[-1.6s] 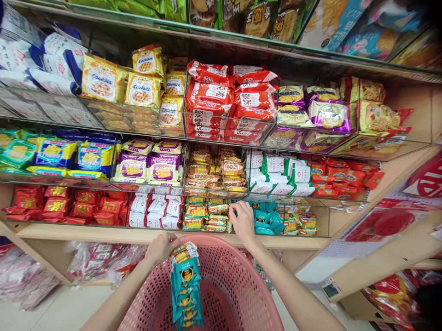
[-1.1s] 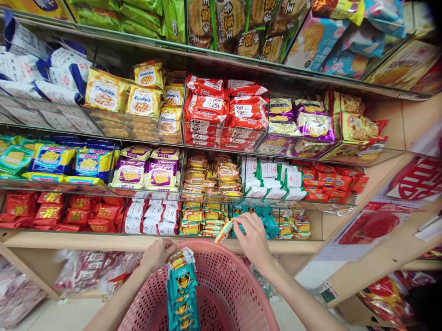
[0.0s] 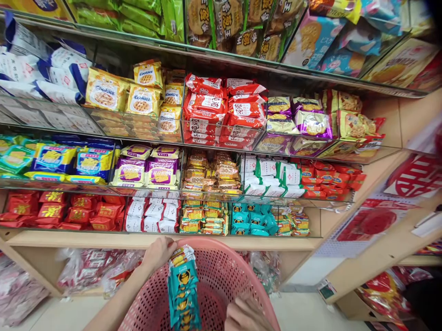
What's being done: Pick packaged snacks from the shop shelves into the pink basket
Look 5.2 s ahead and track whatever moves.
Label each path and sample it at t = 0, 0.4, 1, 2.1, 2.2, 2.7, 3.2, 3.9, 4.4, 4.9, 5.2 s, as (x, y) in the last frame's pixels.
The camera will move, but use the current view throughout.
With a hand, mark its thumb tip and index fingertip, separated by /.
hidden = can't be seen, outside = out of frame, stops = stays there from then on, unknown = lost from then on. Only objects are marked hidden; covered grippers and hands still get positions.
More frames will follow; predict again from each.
yellow and green cracker packet: hidden hidden (217, 267) (206, 281) (206, 282) (220, 269) (209, 283) (205, 285) (205, 289) (204, 289) (208, 290)
left hand: (175, 241)/(173, 251) (178, 243)/(174, 248) (191, 241)/(192, 234) (212, 276)/(209, 260) (212, 275)/(209, 259) (178, 243)/(175, 233) (163, 247)/(160, 238) (160, 248)/(158, 240) (162, 251)/(160, 243) (163, 252)/(161, 245) (164, 254)/(163, 252)

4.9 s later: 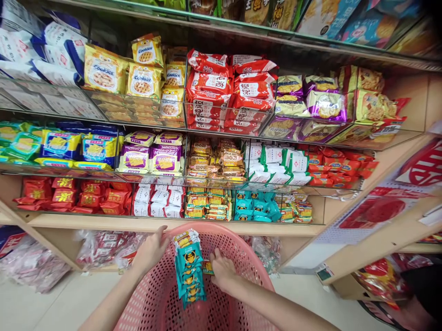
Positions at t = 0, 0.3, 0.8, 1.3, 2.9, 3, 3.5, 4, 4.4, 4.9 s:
yellow and green cracker packet: hidden hidden hidden hidden (220, 195) (222, 196) (222, 252) (214, 259) (213, 263) (213, 264)
left hand: (169, 235)/(167, 229) (170, 236)/(169, 235) (171, 235)/(170, 236) (170, 235)/(170, 236) (151, 231)/(152, 226) (162, 237)/(162, 231) (167, 242)/(167, 234) stops
right hand: (216, 281)/(211, 260) (217, 230)/(215, 231) (226, 193)/(220, 197) (222, 192)/(218, 197) (227, 197)/(226, 199) (231, 198)/(230, 201) (231, 250)/(233, 255) (222, 257)/(225, 261) (224, 265)/(223, 267) (217, 265)/(221, 267)

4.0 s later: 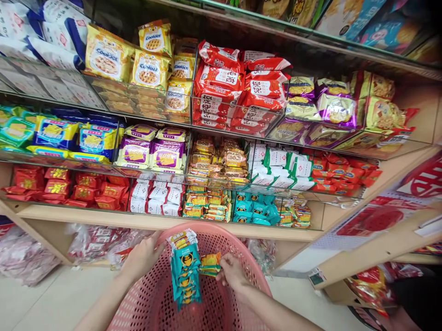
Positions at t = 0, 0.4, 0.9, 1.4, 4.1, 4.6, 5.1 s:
left hand: (163, 241)/(163, 232) (163, 242)/(163, 232) (163, 241)/(162, 232) (162, 240)/(162, 232) (175, 227)/(166, 238) stops
right hand: (219, 259)/(222, 263) (219, 267)/(219, 269) (213, 267)/(217, 269) (211, 266)/(215, 266) unknown

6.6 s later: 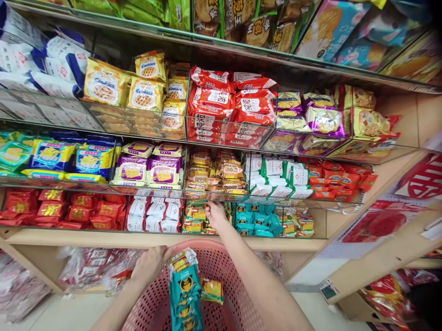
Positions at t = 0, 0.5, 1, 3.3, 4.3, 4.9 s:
yellow and green cracker packet: hidden (204, 208) (208, 206) (213, 281) stops
left hand: (171, 250)/(166, 253) (170, 251)/(166, 254) (171, 251)/(166, 255) (159, 254)/(172, 245) (169, 252)/(166, 254) (169, 250)/(166, 255)
right hand: (205, 199)/(210, 200) (204, 198)/(208, 199) (219, 208)/(221, 208) (221, 280)/(214, 286) (220, 274)/(218, 277) (212, 323)/(207, 319)

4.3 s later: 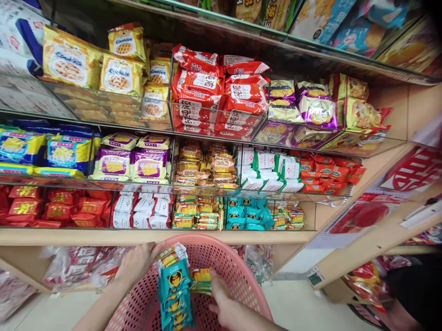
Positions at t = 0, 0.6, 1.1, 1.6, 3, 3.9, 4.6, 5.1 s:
right hand: (211, 270)/(209, 273) (201, 318)/(197, 314) (196, 318)/(189, 297) (204, 264)/(196, 268) (202, 200)/(199, 203) (218, 263)/(217, 268) (219, 272)/(213, 275) (218, 271)/(213, 277)

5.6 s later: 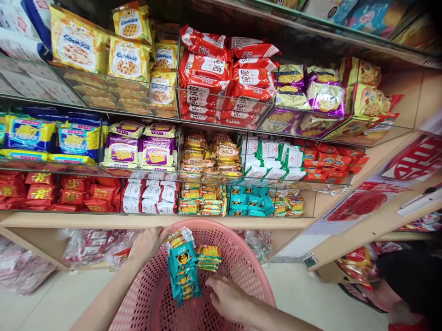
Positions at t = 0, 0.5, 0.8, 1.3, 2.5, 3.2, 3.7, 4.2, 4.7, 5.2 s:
yellow and green cracker packet: hidden hidden hidden hidden hidden hidden hidden (211, 190) (214, 191) (213, 237)
right hand: (215, 291)/(207, 290) (208, 298)/(197, 280) (206, 295)/(196, 272) (209, 301)/(200, 288) (218, 179)/(214, 183) (215, 175)/(214, 176) (216, 182)/(215, 184) (219, 187)/(220, 189) (222, 190)/(223, 191) (225, 238)/(227, 241)

